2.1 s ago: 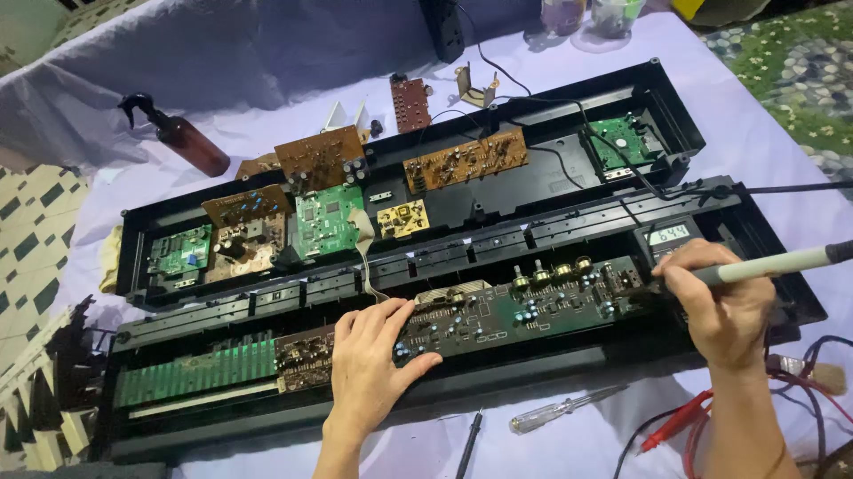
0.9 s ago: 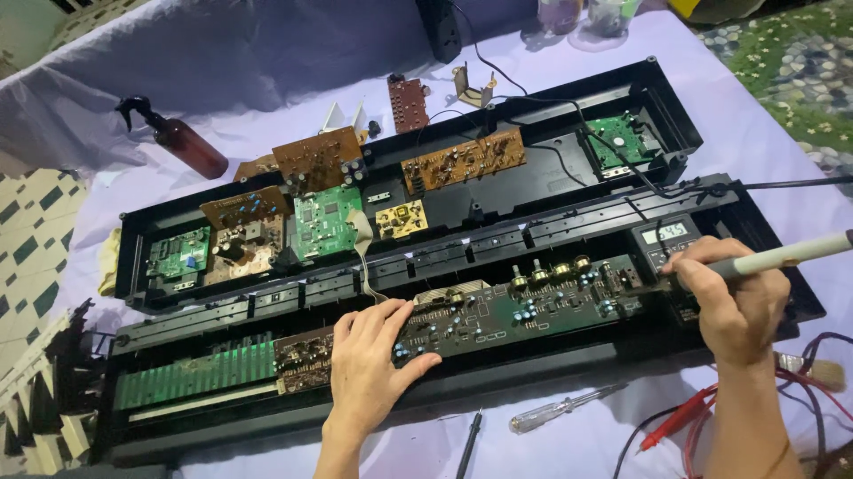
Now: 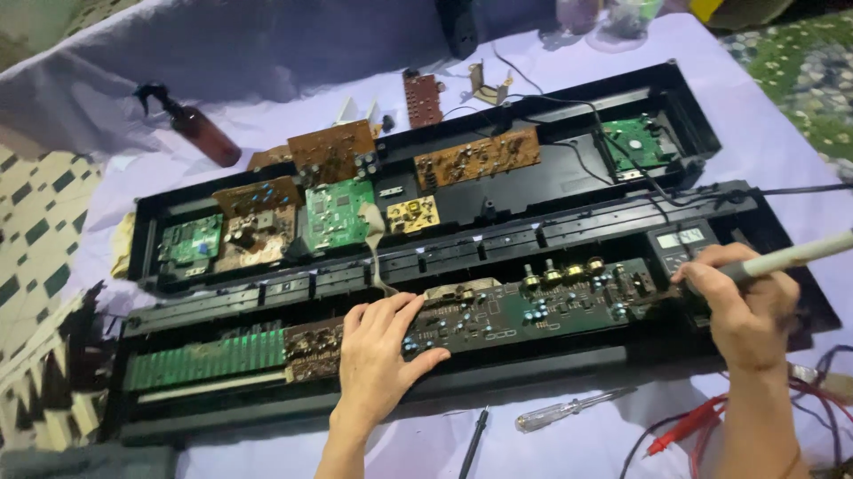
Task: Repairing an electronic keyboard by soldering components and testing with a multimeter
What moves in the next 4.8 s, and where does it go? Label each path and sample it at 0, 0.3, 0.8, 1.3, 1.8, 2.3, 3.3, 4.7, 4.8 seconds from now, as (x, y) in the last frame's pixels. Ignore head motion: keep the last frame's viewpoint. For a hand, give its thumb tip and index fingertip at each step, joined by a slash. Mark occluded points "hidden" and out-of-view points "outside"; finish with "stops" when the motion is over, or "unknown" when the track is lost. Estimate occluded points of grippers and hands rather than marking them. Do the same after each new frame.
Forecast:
white and grey soldering iron: (757, 266) (736, 256) (580, 300) (563, 319) (563, 317) (556, 328) (560, 324) (571, 324) (571, 324)
right hand: (696, 264)/(690, 278) (696, 244)/(687, 260) (539, 301)/(530, 291) (520, 319)/(511, 308) (521, 322)/(512, 311) (512, 332)/(497, 321) (516, 327)/(509, 313) (525, 324)/(520, 314) (525, 325)/(518, 312)

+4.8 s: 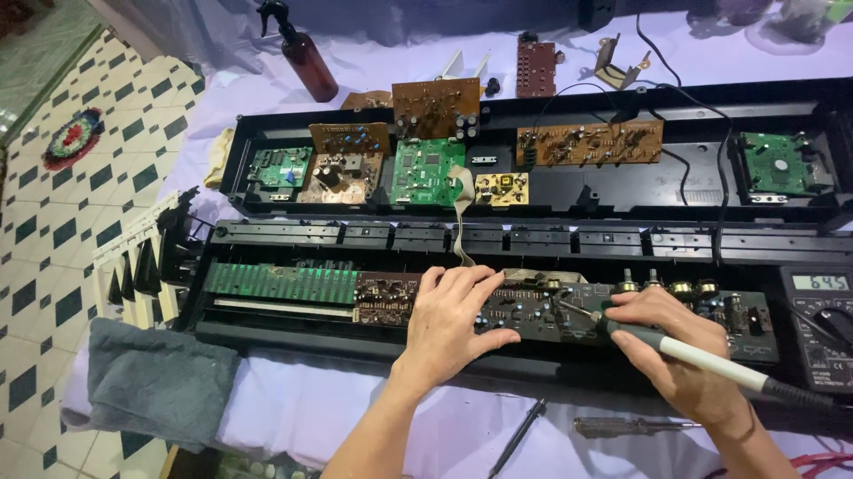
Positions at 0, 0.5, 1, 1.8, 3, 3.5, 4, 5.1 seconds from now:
white and grey soldering iron: (673, 346) (673, 342) (675, 342) (673, 345) (681, 336) (684, 332) (689, 328) (690, 327)
right hand: (617, 334)/(612, 318) (619, 335)/(614, 319) (620, 335)/(614, 320) (616, 337)/(610, 320) (625, 330)/(617, 315) (628, 329)/(620, 313) (636, 326)/(624, 314) (635, 328)/(624, 314)

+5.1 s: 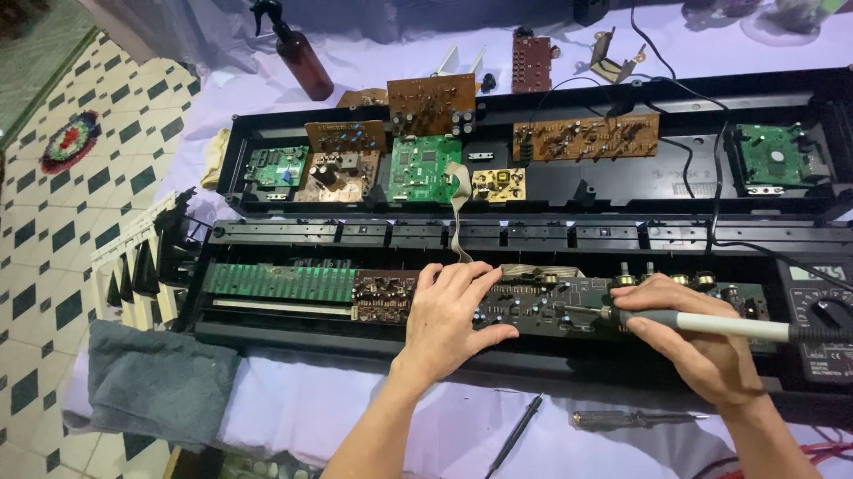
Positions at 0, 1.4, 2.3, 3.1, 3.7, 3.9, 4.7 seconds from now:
white and grey soldering iron: (686, 321) (639, 319) (633, 322) (631, 331) (624, 339) stops
right hand: (632, 322)/(621, 309) (586, 312)/(580, 299) (584, 313)/(578, 302) (581, 322)/(578, 308) stops

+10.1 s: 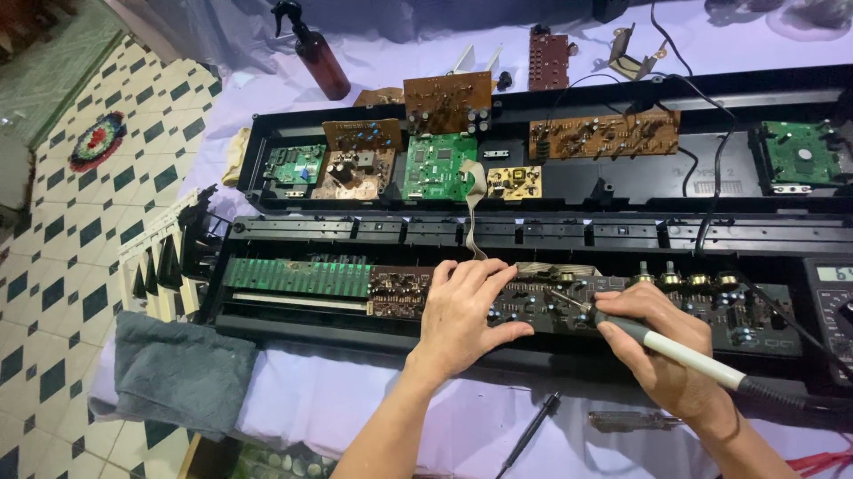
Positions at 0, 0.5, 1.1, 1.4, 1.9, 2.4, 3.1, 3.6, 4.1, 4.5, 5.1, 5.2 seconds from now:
white and grey soldering iron: (654, 341) (655, 341) (660, 328) (659, 326) (663, 327) (657, 329) (648, 337) (642, 346) (636, 347) (636, 341) (630, 349) (628, 349)
right hand: (602, 323)/(600, 309) (604, 324)/(601, 311) (605, 315)/(601, 303) (606, 313)/(602, 302) (610, 312)/(608, 302) (606, 311)/(606, 300) (602, 314)/(604, 306) (594, 322)/(601, 313) (587, 321)/(596, 315) (593, 315)/(598, 308) (587, 320)/(595, 316) (585, 322)/(594, 316)

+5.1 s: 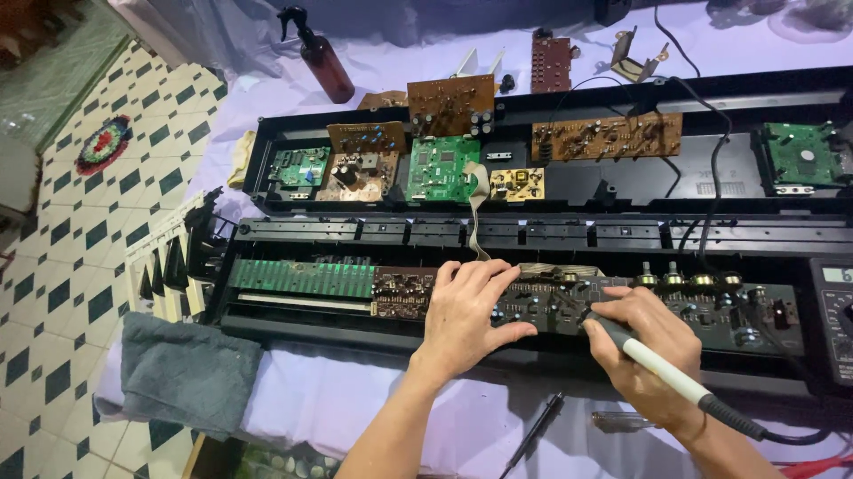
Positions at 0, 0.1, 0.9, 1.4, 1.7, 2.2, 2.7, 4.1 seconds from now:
white and grey soldering iron: (632, 349) (631, 348) (826, 326) outside outside outside outside hidden
red multimeter probe: hidden hidden (831, 474) (831, 474) (831, 474) (831, 474) (831, 474) (662, 293)
left hand: (538, 329)/(515, 271) (538, 329)/(515, 270) (535, 333)/(519, 277) (540, 325)/(528, 269) (539, 325)/(526, 269) (539, 325)/(525, 271) (542, 328)/(527, 273) (515, 459)/(522, 438)
right hand: (589, 320)/(597, 316) (587, 321)/(596, 316) (787, 315)/(745, 307) outside outside outside outside (681, 281)/(659, 292)

